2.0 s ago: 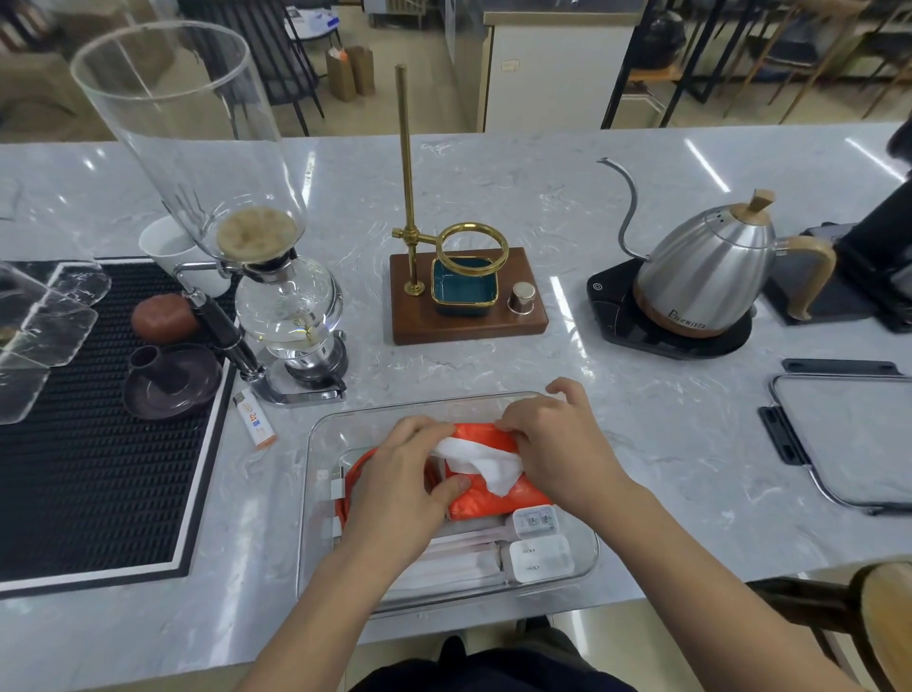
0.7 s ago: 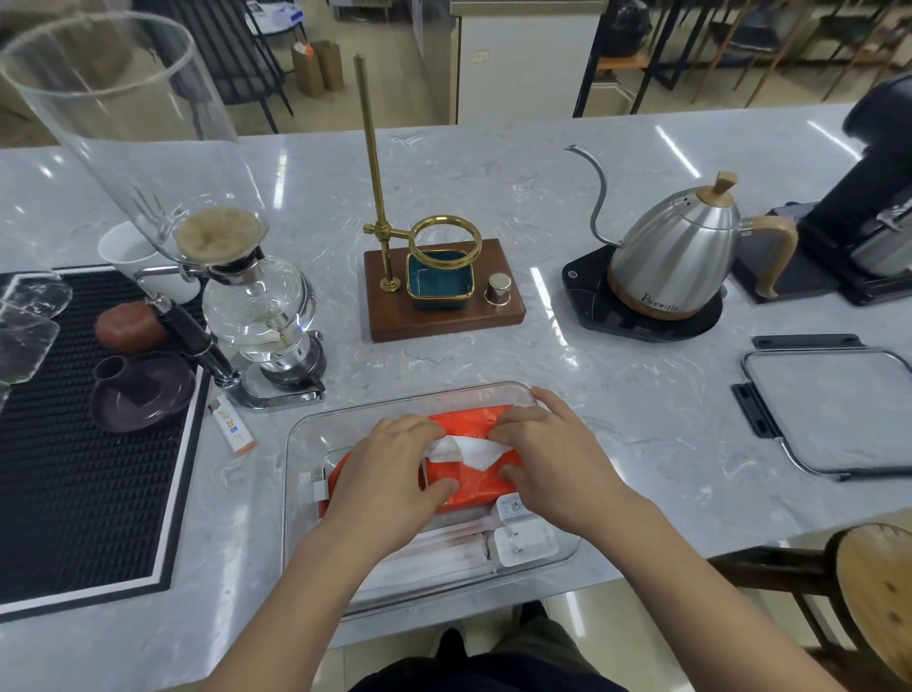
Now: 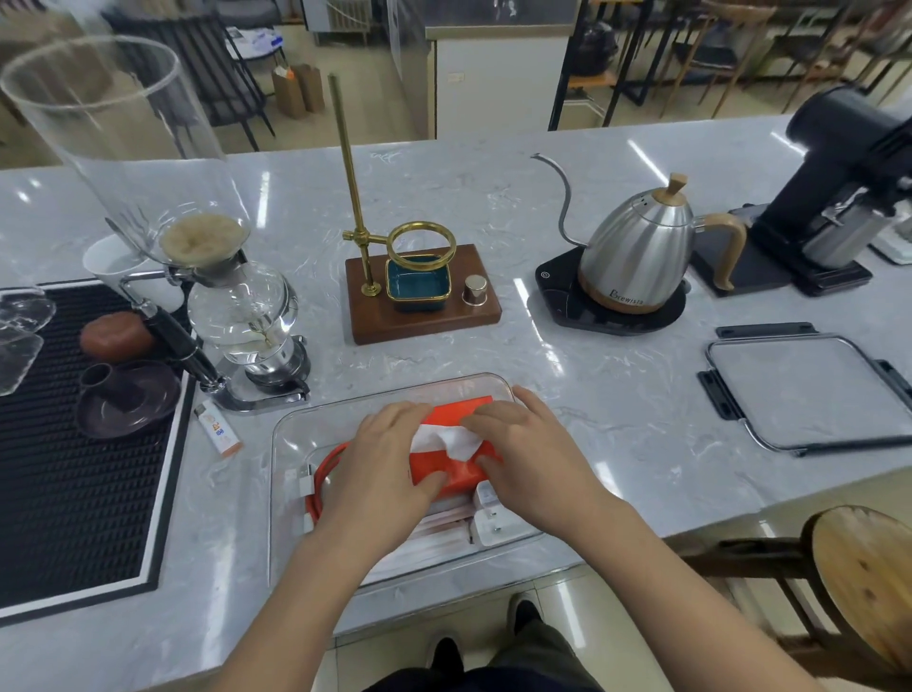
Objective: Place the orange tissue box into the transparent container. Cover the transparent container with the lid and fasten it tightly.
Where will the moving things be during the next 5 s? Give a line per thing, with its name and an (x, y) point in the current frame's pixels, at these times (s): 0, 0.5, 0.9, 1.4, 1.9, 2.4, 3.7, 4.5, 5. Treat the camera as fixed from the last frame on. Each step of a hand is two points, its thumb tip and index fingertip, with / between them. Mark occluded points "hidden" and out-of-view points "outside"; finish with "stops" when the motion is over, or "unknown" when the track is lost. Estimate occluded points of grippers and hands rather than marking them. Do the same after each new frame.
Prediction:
orange tissue pack: (450, 445) (488, 435) (457, 448) stops
clear lid with black latches: (809, 388) (809, 388) (809, 388) (809, 388) (809, 388) (798, 396) (793, 432) (858, 433) (866, 406)
left hand: (447, 469)/(434, 402) (512, 441)/(507, 383) (644, 437)/(635, 382) (781, 444)/(765, 395) (825, 457)/(798, 394) (817, 477)/(794, 414) (801, 505)/(791, 466) (818, 433)/(825, 427) (871, 408)/(861, 422)
right hand: (492, 459)/(464, 438) (556, 454)/(554, 406) (678, 457)/(678, 409) (815, 470)/(808, 425) (835, 484)/(846, 416) (838, 496)/(844, 432) (839, 500)/(828, 485) outside outside

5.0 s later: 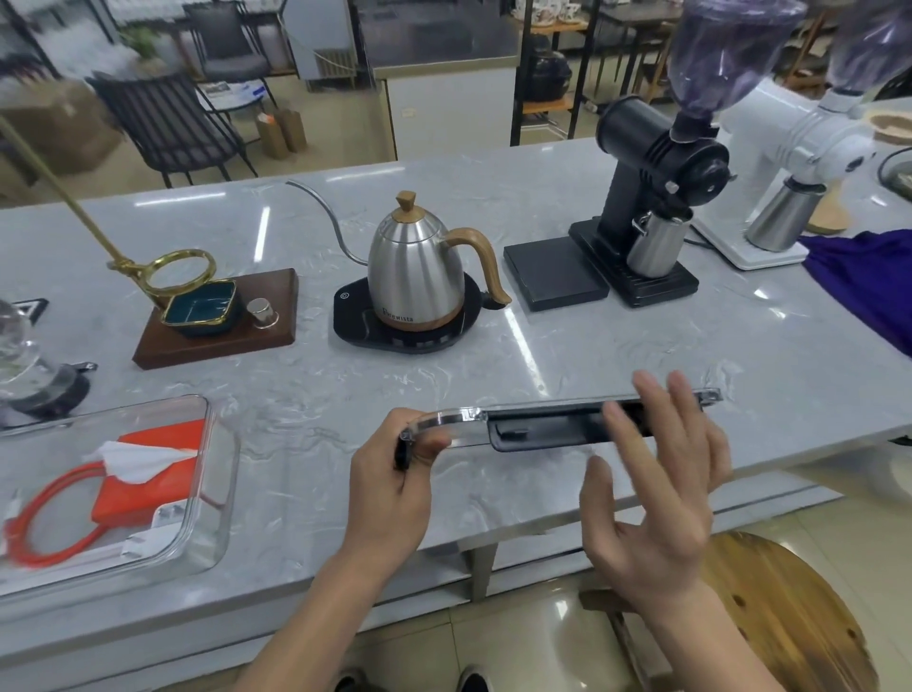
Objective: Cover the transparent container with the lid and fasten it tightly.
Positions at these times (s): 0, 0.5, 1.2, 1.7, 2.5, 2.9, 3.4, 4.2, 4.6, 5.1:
clear lid with black latches: (559, 419) (483, 403) (325, 442) (168, 481) (67, 494) (87, 487) (108, 484) (105, 485) (109, 484) (100, 485)
left hand: (450, 420)/(450, 435) (339, 425)/(361, 437) (131, 486)/(148, 463) outside outside outside outside outside outside outside
right hand: (598, 445)/(609, 393) (619, 410)/(660, 354) (465, 406)/(446, 419) (299, 424)/(295, 415) (168, 438)/(190, 389) (174, 439)/(202, 399) (191, 441)/(216, 410) (196, 443)/(210, 417) (194, 443)/(219, 411) (186, 445)/(218, 393)

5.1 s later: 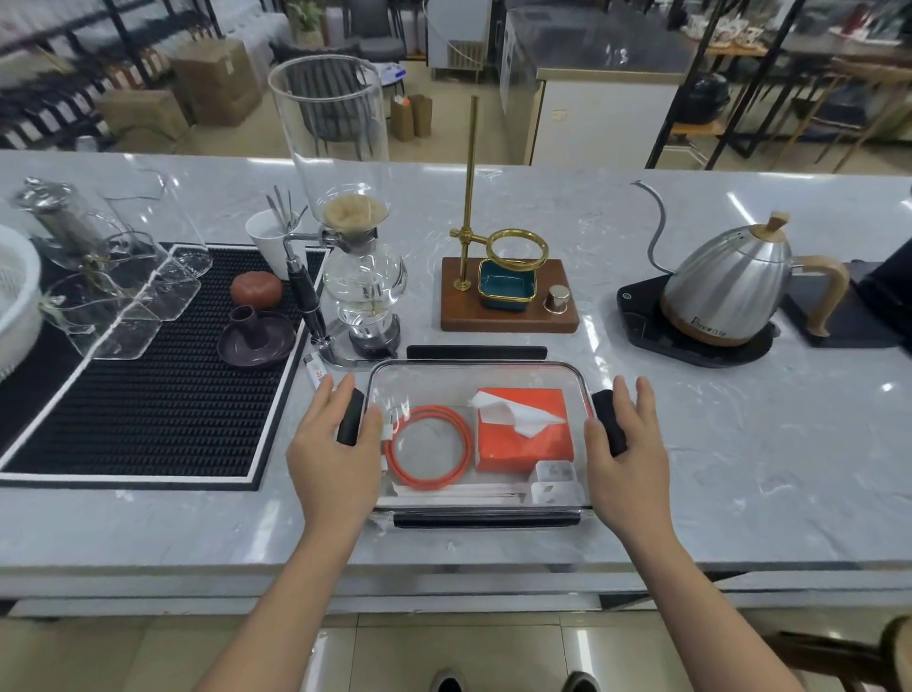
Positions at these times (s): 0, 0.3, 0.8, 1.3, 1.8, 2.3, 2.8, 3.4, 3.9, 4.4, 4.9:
left hand: (372, 408)/(351, 375) (391, 406)/(339, 385) (399, 408)/(355, 379) (396, 404)/(361, 375) (396, 406)/(397, 391) (398, 406)/(367, 374) (506, 519)/(501, 428) (500, 534)/(502, 432) (498, 530)/(504, 430) (495, 529)/(498, 443) (460, 532)/(489, 460)
right hand: (592, 418)/(615, 375) (579, 413)/(597, 412) (576, 414)/(604, 386) (582, 416)/(599, 389) (578, 415)/(560, 404) (582, 412)/(577, 393) (553, 411)/(548, 368) (502, 379)/(503, 342) (497, 372)/(497, 354) stops

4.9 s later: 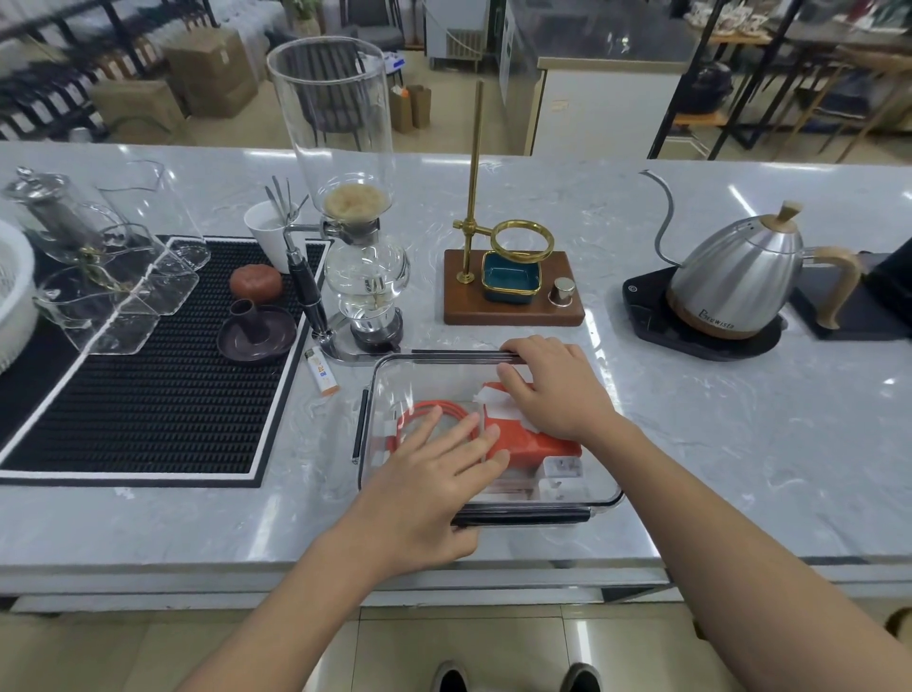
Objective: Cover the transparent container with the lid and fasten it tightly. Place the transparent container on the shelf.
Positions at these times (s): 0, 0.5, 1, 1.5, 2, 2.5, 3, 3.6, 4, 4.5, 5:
orange tissue pack: (524, 429) (524, 429) (524, 429) (524, 429) (524, 429) (524, 429) (524, 429) (524, 429) (524, 429) (531, 421) (543, 428)
left hand: (467, 530)/(496, 456) (445, 551)/(481, 464) (455, 541)/(488, 463) (478, 530)/(540, 461) (512, 525)/(530, 484) (511, 521)/(529, 488) (517, 525)/(530, 483) (388, 400)/(398, 381) (381, 394)/(374, 359) (381, 396)/(383, 368) (385, 401)/(400, 387)
right hand: (502, 363)/(502, 351) (500, 362)/(501, 349) (501, 362)/(502, 347) (500, 362)/(502, 349) (502, 364)/(504, 347) (501, 363)/(502, 352) (503, 364)/(503, 344) (591, 364)/(583, 341) (607, 394)/(611, 367) (592, 410)/(569, 395) (582, 402)/(557, 405)

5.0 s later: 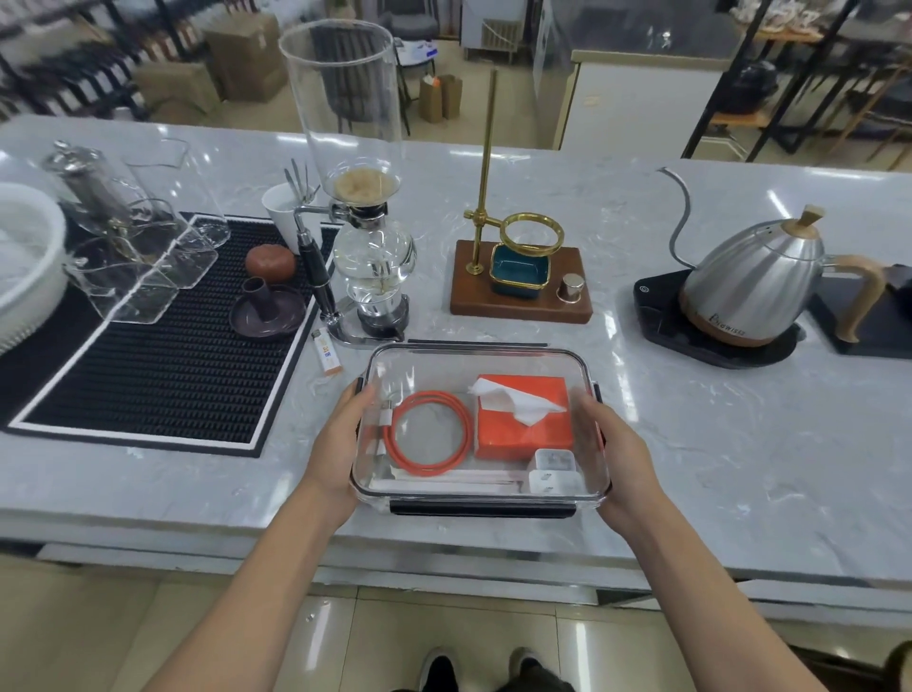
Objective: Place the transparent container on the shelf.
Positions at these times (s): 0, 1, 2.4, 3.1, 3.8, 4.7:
orange tissue pack: (522, 415) (307, 511) hidden hidden hidden hidden
clear lid with black latches: (479, 422) (272, 538) hidden hidden hidden hidden
transparent container: (479, 435) (284, 549) outside hidden hidden hidden
left hand: (381, 383)/(397, 371) (43, 656)/(127, 591) unknown
right hand: (577, 398)/(552, 399) (364, 408)/(348, 441) outside unknown

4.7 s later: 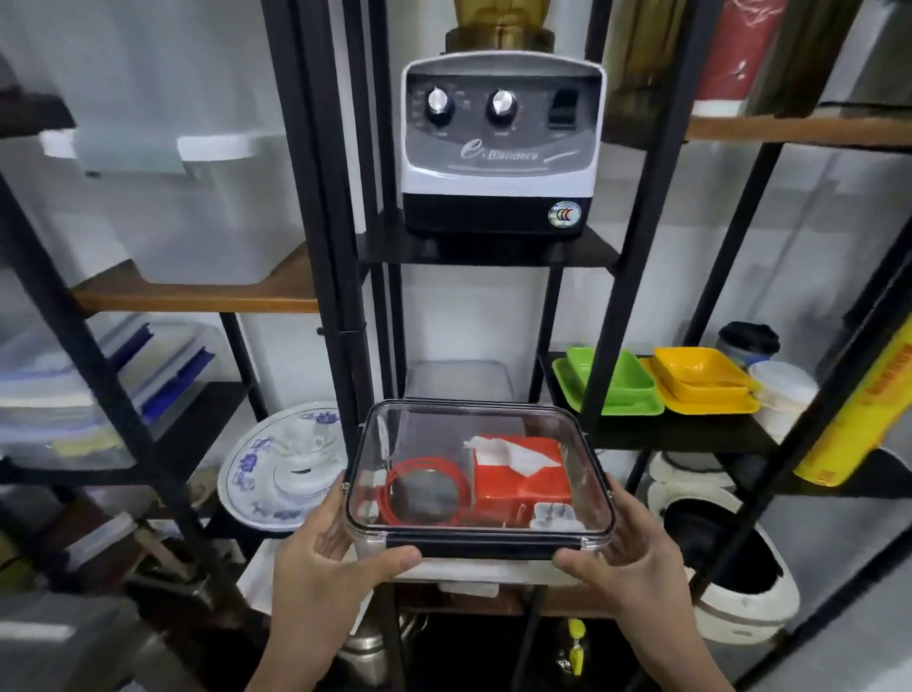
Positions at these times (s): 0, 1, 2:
orange tissue pack: (519, 477) (511, 427) (504, 387)
clear lid with black latches: (479, 469) (480, 425) (476, 385)
transparent container: (479, 492) (480, 440) (477, 399)
left hand: (430, 579)/(379, 477) (435, 502)/(408, 439) (430, 435)/(417, 414)
right hand: (551, 582)/(588, 485) (543, 500)/(577, 443) (542, 438)/(542, 416)

